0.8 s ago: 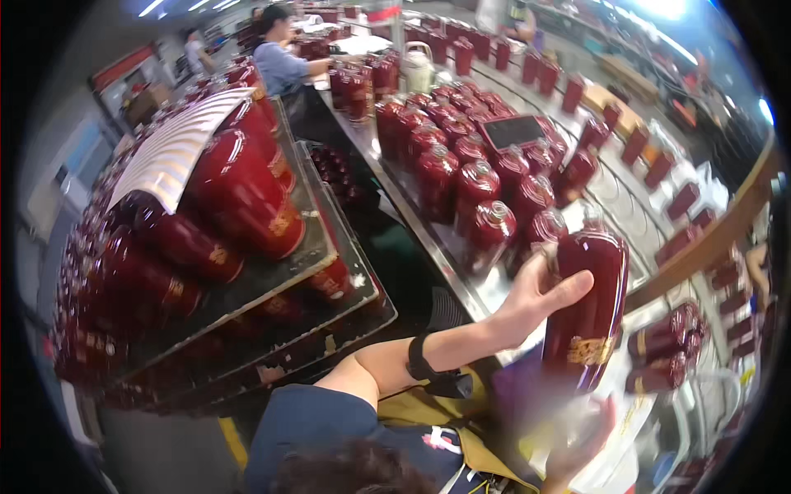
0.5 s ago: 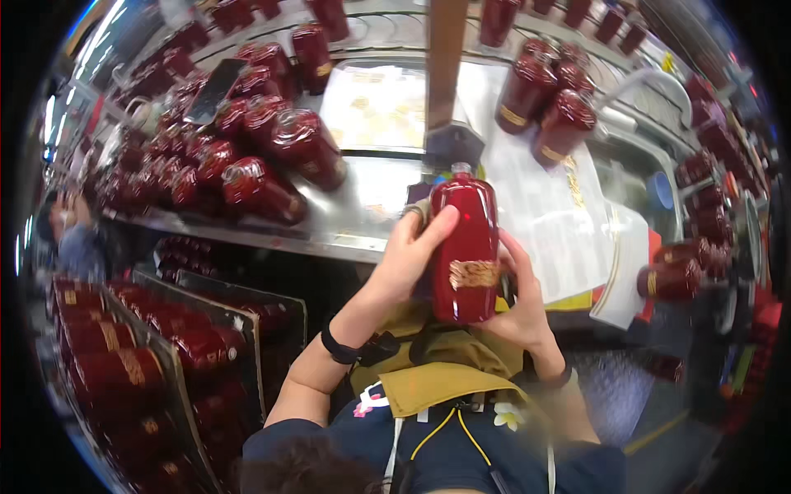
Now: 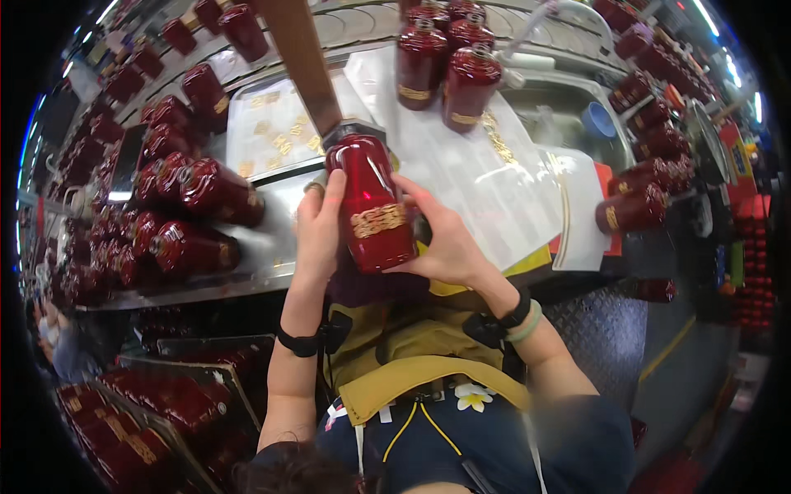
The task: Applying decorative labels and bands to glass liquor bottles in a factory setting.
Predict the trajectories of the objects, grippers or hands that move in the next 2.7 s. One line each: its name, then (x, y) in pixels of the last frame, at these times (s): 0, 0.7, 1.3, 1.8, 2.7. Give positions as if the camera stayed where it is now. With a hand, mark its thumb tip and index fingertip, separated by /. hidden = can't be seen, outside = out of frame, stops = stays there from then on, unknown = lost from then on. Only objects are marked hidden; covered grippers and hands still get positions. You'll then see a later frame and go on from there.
red glass bottle with gold label: (371, 204) (360, 204) (360, 205) (356, 215) (360, 209)
left hand: (335, 172)/(346, 183) (352, 232)/(329, 196) (348, 256)/(322, 222) (333, 260)/(326, 225) (338, 266)/(323, 219)
right hand: (386, 268)/(396, 174) (562, 168)/(564, 148) (563, 121)/(567, 123) (561, 155)/(570, 158) (565, 168)/(564, 153)

